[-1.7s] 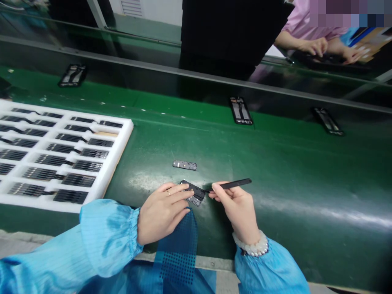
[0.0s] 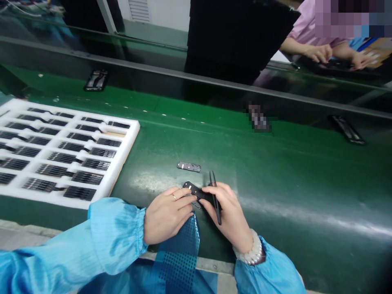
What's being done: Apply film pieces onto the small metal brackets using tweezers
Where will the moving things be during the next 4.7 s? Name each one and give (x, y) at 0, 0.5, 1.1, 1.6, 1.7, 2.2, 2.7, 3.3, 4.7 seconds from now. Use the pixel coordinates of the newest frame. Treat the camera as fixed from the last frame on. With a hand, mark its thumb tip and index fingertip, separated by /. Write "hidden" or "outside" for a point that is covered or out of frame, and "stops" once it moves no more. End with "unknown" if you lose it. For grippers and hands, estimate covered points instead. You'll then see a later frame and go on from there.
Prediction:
black tweezers: (216, 198) (214, 197) (212, 190) (203, 164) (202, 164) (200, 165) (198, 165) (198, 163) (227, 205)
blue film sheet: (180, 247) (180, 247) (179, 249) (178, 248) (178, 249) (178, 248) (182, 231) (180, 221) (180, 230)
small metal bracket: (195, 190) (199, 190) (193, 187) (186, 166) stops
left hand: (194, 211)/(193, 212) (194, 210)/(192, 210) (195, 211)/(190, 211) (195, 211)/(190, 211) (194, 212)/(190, 211) (194, 211)/(190, 211) (189, 198)/(188, 199) (182, 185)/(180, 185) (186, 201)/(191, 204)
right hand: (204, 198)/(202, 191) (201, 199)/(202, 187) (205, 192)/(200, 184) (198, 170)/(193, 162) (196, 167)/(191, 161) (192, 169)/(189, 162) (190, 168)/(185, 162) (191, 166)/(188, 158) (208, 206)/(206, 200)

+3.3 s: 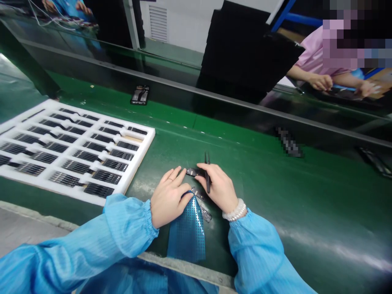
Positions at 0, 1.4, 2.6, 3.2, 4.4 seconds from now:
black tweezers: (208, 173) (236, 217) (236, 217) (235, 215) (230, 215)
blue film sheet: (188, 229) (188, 238) (187, 240) (186, 240) (192, 238)
left hand: (191, 193)/(189, 193) (195, 209)/(200, 212) (194, 211)/(198, 213) (194, 211)/(198, 214) (200, 209)/(203, 207)
right hand: (201, 175)/(198, 167) (218, 216)/(215, 210) (217, 215)/(214, 211) (217, 214)/(214, 210) (215, 217)/(212, 218)

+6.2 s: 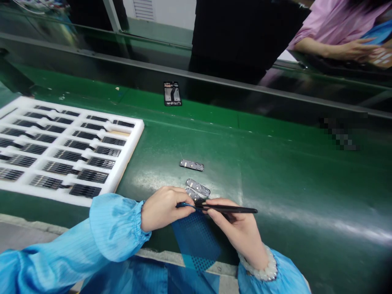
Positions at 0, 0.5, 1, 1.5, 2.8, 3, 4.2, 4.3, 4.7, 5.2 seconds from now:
black tweezers: (228, 209) (228, 209) (238, 191) (234, 189) (232, 200) (232, 201) (218, 189) (214, 190) (211, 183) (211, 184)
blue film sheet: (195, 238) (195, 239) (190, 248) (191, 248) (191, 248) (191, 248) (190, 255) (188, 256) (188, 252) (188, 251)
left hand: (192, 208)/(194, 210) (193, 209)/(194, 211) (196, 213)/(192, 213) (194, 211)/(191, 214) (193, 211)/(192, 213) (193, 211)/(192, 213) (197, 230)/(192, 225) (197, 232)/(191, 227) (197, 226)/(192, 221) (198, 225)/(193, 219)
right hand: (209, 210)/(205, 204) (210, 210)/(206, 205) (222, 189)/(219, 188) (218, 188)/(217, 188) (217, 197)/(215, 193) (217, 199)/(214, 193) (207, 196)/(207, 183) (205, 197)/(204, 184) (203, 189)/(203, 179) (206, 188)/(202, 182)

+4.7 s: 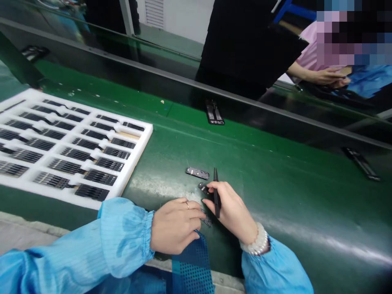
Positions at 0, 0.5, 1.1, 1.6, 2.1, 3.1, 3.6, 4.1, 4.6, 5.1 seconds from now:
black tweezers: (216, 193) (216, 194) (207, 169) (257, 199) (240, 221) (237, 223) (235, 221) stops
blue film sheet: (192, 261) (192, 261) (191, 261) (200, 245) (193, 247) (194, 250) (194, 251) stops
small metal bracket: (207, 190) (205, 194) (196, 171) (199, 172) stops
left hand: (201, 235)/(196, 230) (202, 234)/(197, 228) (201, 235)/(196, 227) (201, 219)/(202, 214) (197, 213)/(202, 210) (199, 216)/(198, 220) stops
right hand: (207, 198)/(208, 188) (211, 197)/(208, 190) (201, 174)/(199, 165) (239, 196)/(233, 186) (221, 219)/(217, 212) (217, 222)/(214, 216) stops

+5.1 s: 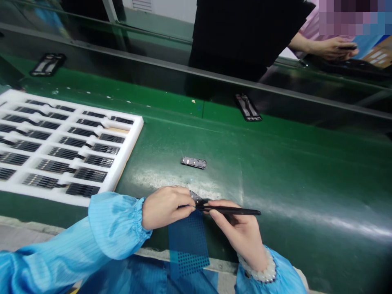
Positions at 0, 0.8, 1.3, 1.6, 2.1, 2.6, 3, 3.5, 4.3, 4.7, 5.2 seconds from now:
black tweezers: (230, 210) (230, 210) (231, 210) (233, 210) (238, 204) (238, 205) (237, 205) (237, 205) (238, 226) (224, 215) (216, 185)
blue film sheet: (188, 240) (188, 240) (190, 241) (191, 241) (188, 247) (187, 247) (187, 247) (187, 246) (187, 247) (185, 268) (181, 260)
small metal bracket: (197, 198) (197, 198) (197, 198) (197, 198) (201, 203) (201, 202) (201, 202) (201, 201) (202, 202) (198, 201) (195, 179)
left hand: (194, 207)/(193, 211) (195, 207)/(192, 214) (195, 207)/(191, 213) (196, 208)/(192, 212) (196, 213)/(192, 216) (195, 211)/(191, 214) (195, 210)/(190, 214) (195, 210)/(190, 214) (195, 211)/(191, 214) (197, 235)/(194, 235) (194, 235)/(192, 234)
right hand: (211, 210)/(208, 204) (212, 210)/(208, 205) (213, 211)/(209, 205) (213, 210)/(210, 206) (221, 202)/(218, 200) (223, 204)/(221, 203) (221, 203)/(218, 202) (221, 204)/(219, 202) (221, 221)/(218, 212) (212, 214)/(210, 203) (204, 181)/(202, 174)

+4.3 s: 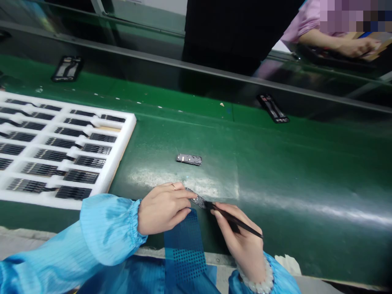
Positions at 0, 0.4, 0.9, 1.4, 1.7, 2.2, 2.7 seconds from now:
black tweezers: (234, 220) (220, 210) (211, 181) (197, 158) (199, 155) (184, 145) (205, 154)
blue film sheet: (184, 243) (183, 264) (179, 257) (180, 244) (183, 239) (163, 216) (175, 198)
small metal bracket: (197, 198) (194, 197) (194, 175) (187, 161) (190, 157) (170, 158) hidden
left hand: (191, 207)/(187, 211) (194, 231)/(191, 231) (191, 231)/(189, 230) (192, 227)/(191, 223) (195, 227)/(194, 223) (177, 185)/(177, 186) (189, 163)/(187, 148)
right hand: (217, 216)/(214, 207) (208, 210)/(206, 199) (199, 178)/(197, 171) (193, 165)/(188, 158) (194, 163)/(189, 154) (192, 165)/(189, 157) (196, 172)/(193, 155)

